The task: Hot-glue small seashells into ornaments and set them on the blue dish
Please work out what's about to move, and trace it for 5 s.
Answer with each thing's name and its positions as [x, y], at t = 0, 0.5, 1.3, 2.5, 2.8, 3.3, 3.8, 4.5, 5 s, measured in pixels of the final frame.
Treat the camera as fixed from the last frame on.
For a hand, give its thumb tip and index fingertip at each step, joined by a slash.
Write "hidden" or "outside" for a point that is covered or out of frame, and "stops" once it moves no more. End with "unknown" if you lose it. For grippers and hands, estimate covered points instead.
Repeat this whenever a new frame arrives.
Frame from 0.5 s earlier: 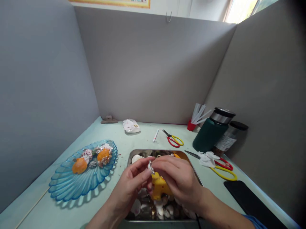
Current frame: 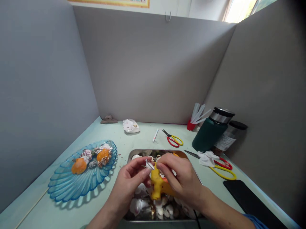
left hand: [151, 168]/[151, 159] [150, 168]/[153, 158] [148, 166]/[150, 156] [152, 171]/[151, 170] [152, 171]/[152, 171] [153, 171]/[150, 168] [154, 174]/[151, 169] [152, 170]/[148, 163] [152, 168]/[149, 160]
right hand: [161, 165]/[160, 172] [157, 172]/[153, 171] [155, 171]/[153, 173] [156, 169]/[154, 171] [156, 168]/[155, 172] [155, 168]/[155, 170] [157, 169]/[155, 173] [158, 168]/[155, 170] [158, 169]/[153, 169]

